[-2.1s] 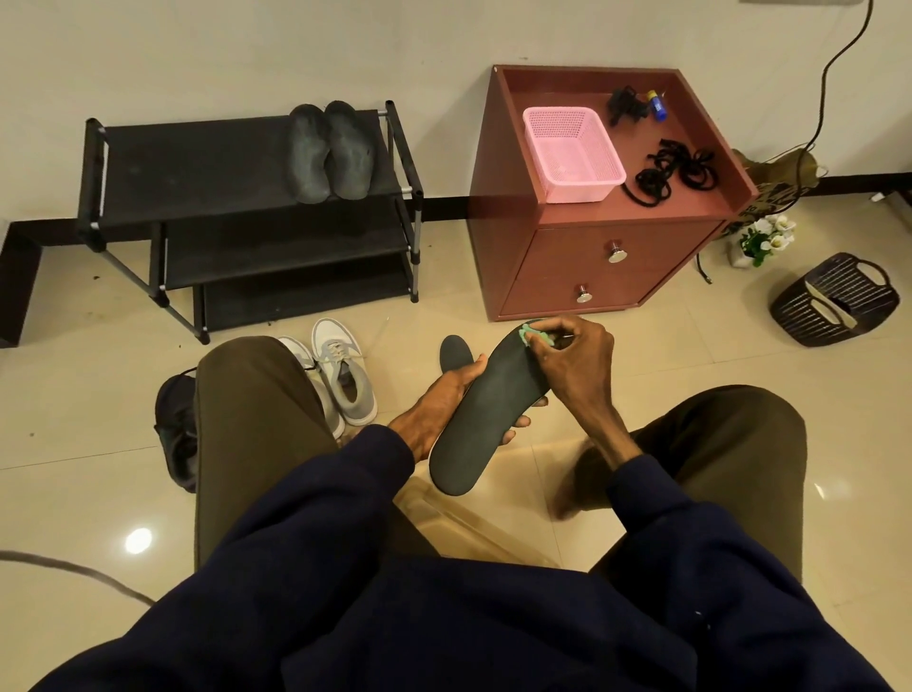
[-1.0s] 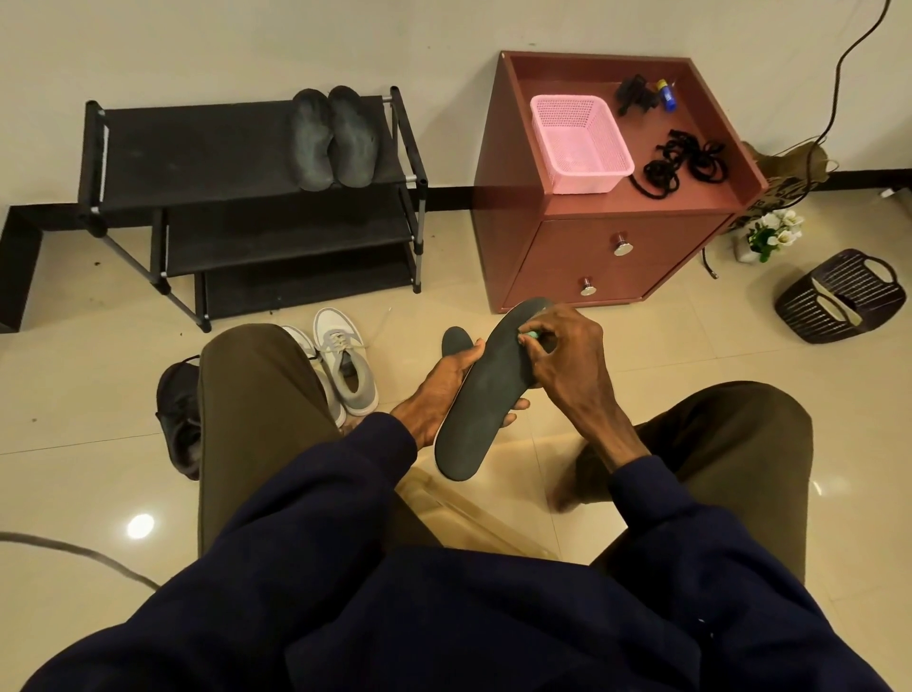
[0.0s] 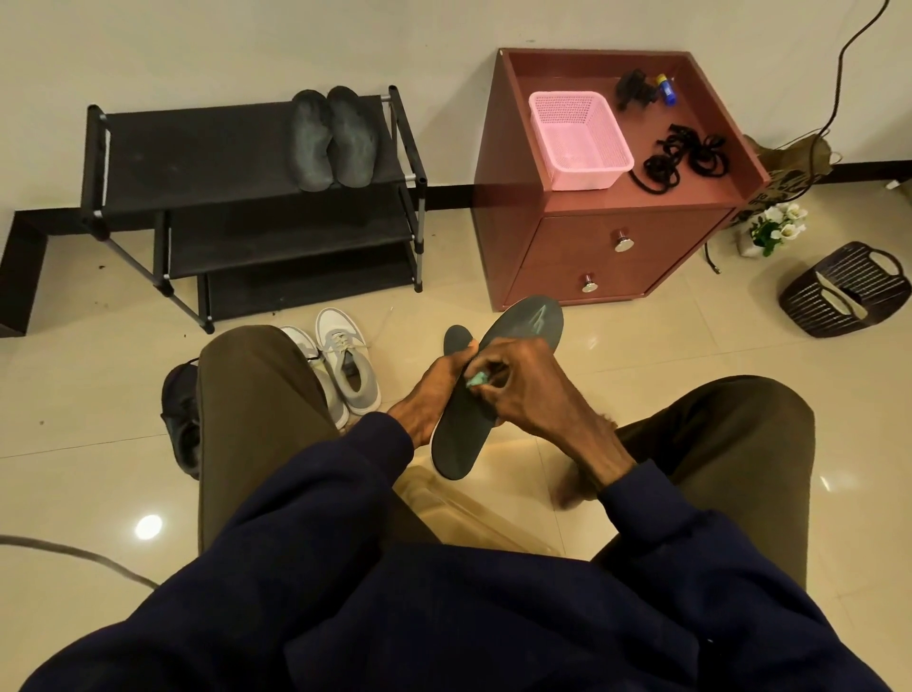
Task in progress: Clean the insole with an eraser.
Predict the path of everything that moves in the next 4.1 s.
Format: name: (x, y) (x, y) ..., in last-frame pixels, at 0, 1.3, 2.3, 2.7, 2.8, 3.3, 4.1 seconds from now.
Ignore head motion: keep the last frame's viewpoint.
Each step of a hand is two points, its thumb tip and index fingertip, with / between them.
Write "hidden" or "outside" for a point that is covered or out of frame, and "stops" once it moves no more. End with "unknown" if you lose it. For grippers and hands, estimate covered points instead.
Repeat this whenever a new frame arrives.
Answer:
small green eraser: (477, 380) (532, 347) (529, 335) (544, 333) (514, 358) (535, 351) (544, 339)
left hand: (478, 350)/(503, 373) (477, 340)/(508, 371) (492, 345)/(520, 375) (491, 345)/(523, 375) (491, 344)/(521, 374) (491, 342)/(526, 376) (495, 344)/(528, 380)
right hand: (477, 384)/(471, 377) (523, 354)/(527, 343) (518, 345)/(524, 334) (530, 343)/(535, 334) (514, 363)/(516, 353) (534, 350)/(540, 341) (538, 344)/(544, 335)

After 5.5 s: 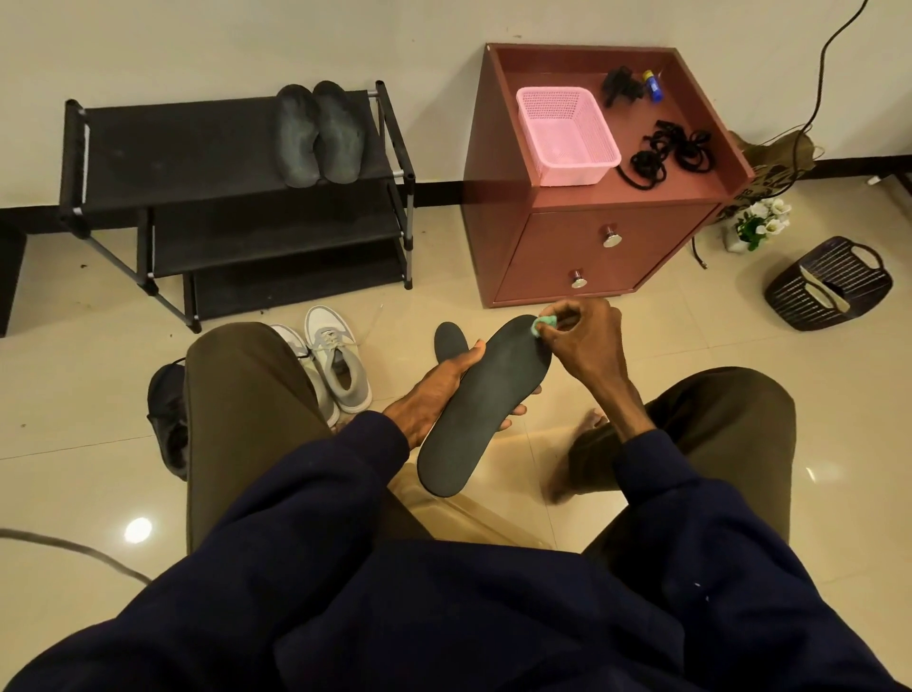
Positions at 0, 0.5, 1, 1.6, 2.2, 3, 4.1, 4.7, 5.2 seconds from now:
small green eraser: (543, 324) (534, 345) (500, 366) (514, 343) (540, 329) (527, 327) (561, 320) (544, 319) (513, 351)
left hand: (486, 342)/(521, 372) (479, 341)/(514, 370) (476, 340)/(510, 365) (479, 341)/(512, 366) (476, 339)/(512, 365) (480, 340)/(510, 372) (484, 338)/(521, 366) (478, 335)/(514, 362) (474, 333)/(506, 357)
right hand: (538, 325)/(544, 318) (527, 346)/(533, 339) (503, 364)/(505, 356) (514, 343)/(517, 336) (530, 333)/(533, 326) (516, 334)/(521, 326) (557, 319)/(565, 314) (536, 320)/(542, 313) (515, 349)/(517, 346)

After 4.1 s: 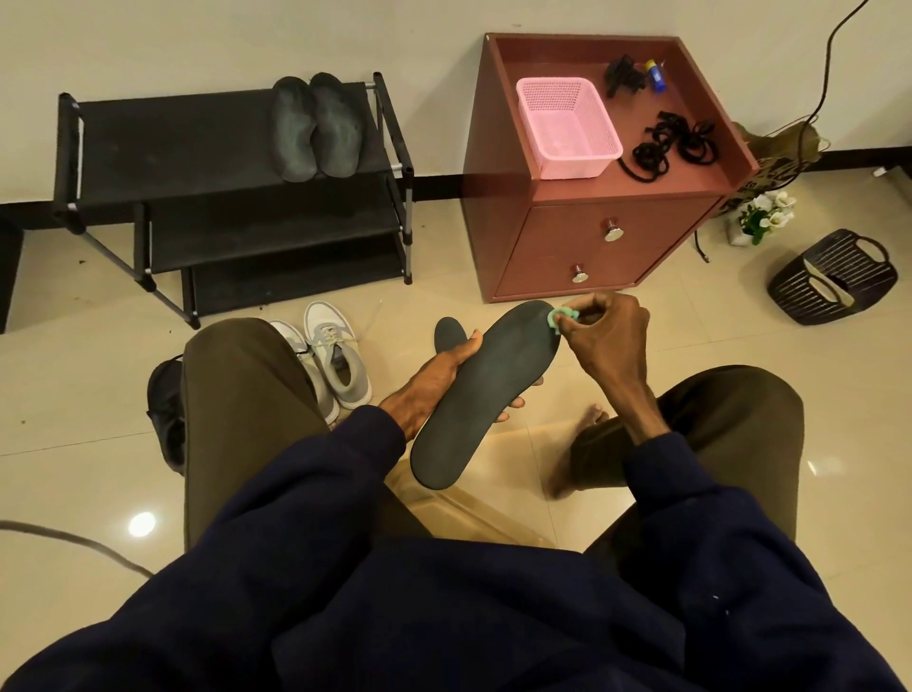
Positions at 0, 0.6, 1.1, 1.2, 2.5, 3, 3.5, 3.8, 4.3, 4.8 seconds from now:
dark insole with white underside: (482, 392) (477, 390) (470, 386) (474, 390) (459, 356) (440, 339) (467, 338) (475, 352) (468, 370) (485, 372)
small green eraser: (561, 315) (544, 314) (512, 347) (541, 322) (444, 397) (449, 417) (498, 332) (520, 313) (505, 311) (541, 287)
left hand: (483, 334)/(521, 363) (477, 331)/(513, 358) (472, 330)/(505, 354) (475, 330)/(510, 357) (440, 317)/(472, 333) (409, 301)/(450, 315) (445, 322)/(462, 324) (460, 336)/(465, 327) (457, 307)/(498, 347) (475, 328)/(509, 347)
right hand: (556, 314)/(565, 310) (535, 316)/(541, 309) (515, 345)/(516, 342) (539, 323)/(541, 319) (446, 411)/(440, 401) (451, 423)/(445, 417) (495, 339)/(505, 316) (515, 320)/(526, 296) (498, 319)/(507, 301) (536, 291)/(556, 273)

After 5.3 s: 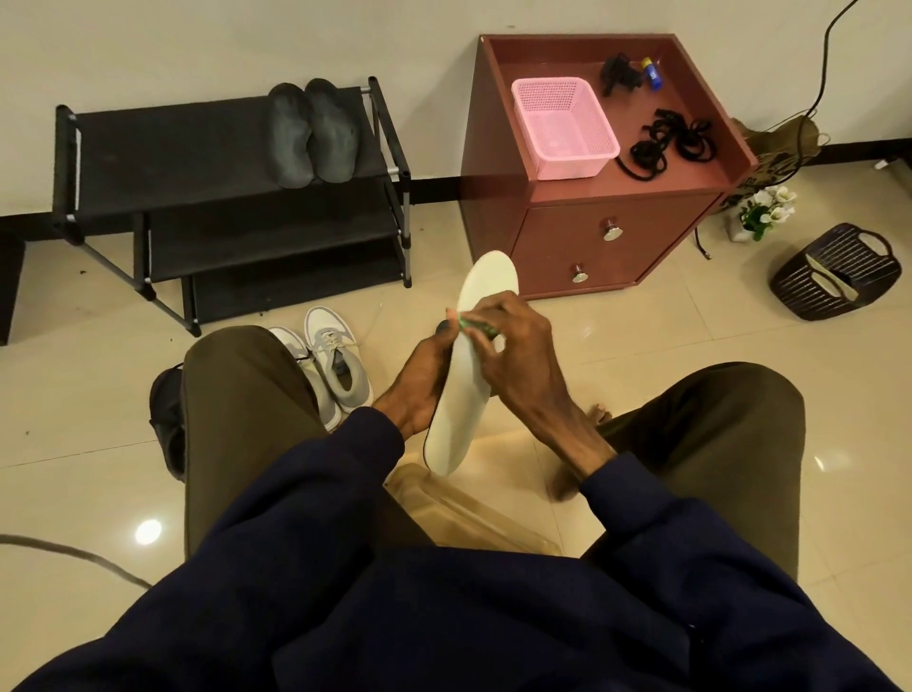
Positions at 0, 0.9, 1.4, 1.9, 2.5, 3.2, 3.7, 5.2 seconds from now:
dark insole with white underside: (467, 365) (455, 342) (479, 377) (478, 383) (464, 371) (416, 366) (414, 374) (214, 238)
dark insole: (442, 328) (442, 328) (442, 328) (442, 328) (442, 328) (442, 328) (452, 345) (245, 186)
small green eraser: (476, 325) (482, 336) (512, 316) (530, 315) (484, 353) hidden hidden (320, 216)
left hand: (449, 311)/(488, 330) (425, 301)/(464, 310) (468, 320)/(499, 345) (474, 329)/(505, 357) (462, 358)/(462, 334) (401, 371)/(404, 347) (395, 377)/(397, 366) (179, 228)/(170, 225)
right hand: (469, 332)/(466, 316) (483, 334)/(479, 323) (507, 322)/(504, 309) (529, 314)/(528, 303) (481, 361)/(479, 349) (467, 367)/(467, 369) (456, 366)/(474, 368) (278, 211)/(292, 218)

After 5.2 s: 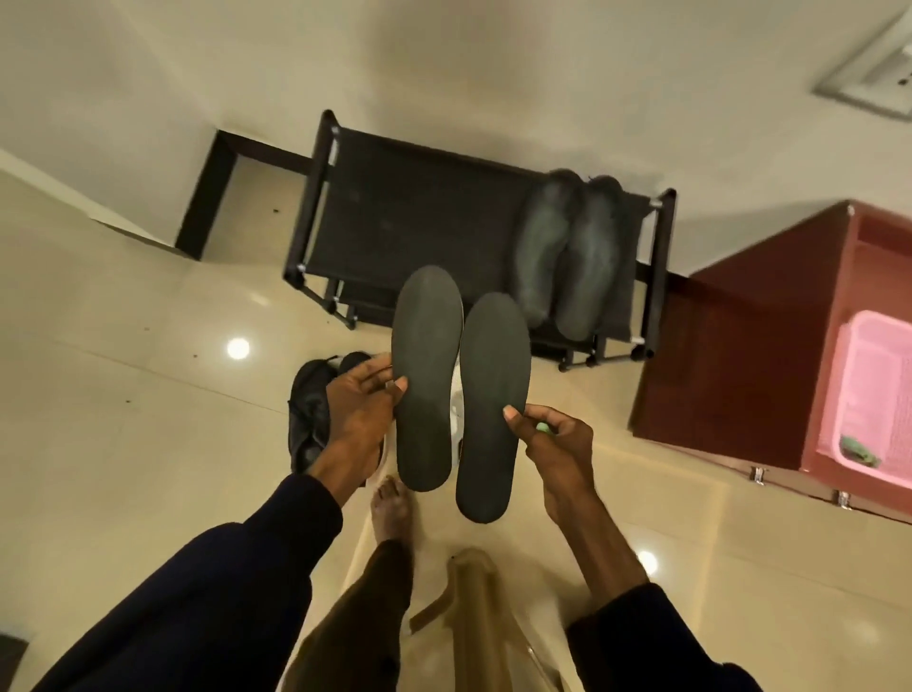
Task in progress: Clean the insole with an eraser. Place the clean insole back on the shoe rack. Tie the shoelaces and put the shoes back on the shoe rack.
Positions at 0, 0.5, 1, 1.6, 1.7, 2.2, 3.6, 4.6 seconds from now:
dark insole with white underside: (425, 378) (374, 241) (376, 225) stops
dark insole: (492, 407) (435, 236) stops
small green eraser: (543, 428) (485, 251) (478, 249) (515, 292) (552, 318) (879, 446) hidden hidden
white and grey sneaker: (461, 415) (461, 415) (461, 415) (461, 415) (461, 415) (461, 415) (461, 415) (472, 433)
left hand: (400, 372)/(391, 351) (354, 236)/(348, 221) (355, 223)/(341, 210) (418, 260)/(416, 249) (460, 278)/(459, 264) (813, 408)/(801, 388) (466, 423)/(487, 411) (469, 450)/(473, 445)
right hand: (503, 402)/(511, 399) (452, 240)/(465, 247) (450, 238)/(465, 243) (510, 295)/(513, 285) (543, 315)/(544, 304) (884, 456)/(880, 433) (569, 438)/(552, 427) (486, 461)/(489, 461)

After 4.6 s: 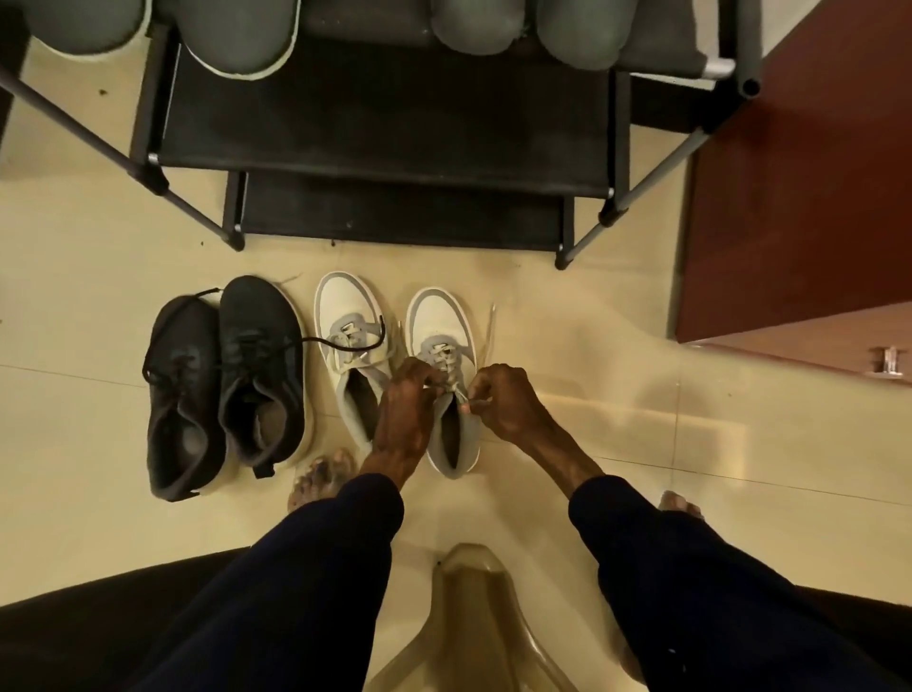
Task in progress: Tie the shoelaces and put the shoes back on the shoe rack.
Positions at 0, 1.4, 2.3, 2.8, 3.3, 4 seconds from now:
white and grey sneaker: (445, 377) (470, 402) stops
left hand: (440, 399)/(444, 389) (458, 372)/(468, 373) (477, 389)/(474, 381) (477, 392)/(471, 386) (477, 384)/(467, 384) (436, 376)/(432, 382)
right hand: (469, 412)/(474, 410) (498, 382)/(489, 372) (480, 390)/(495, 378) (483, 392)/(478, 386) (470, 403)/(482, 388) (516, 428)/(521, 426)

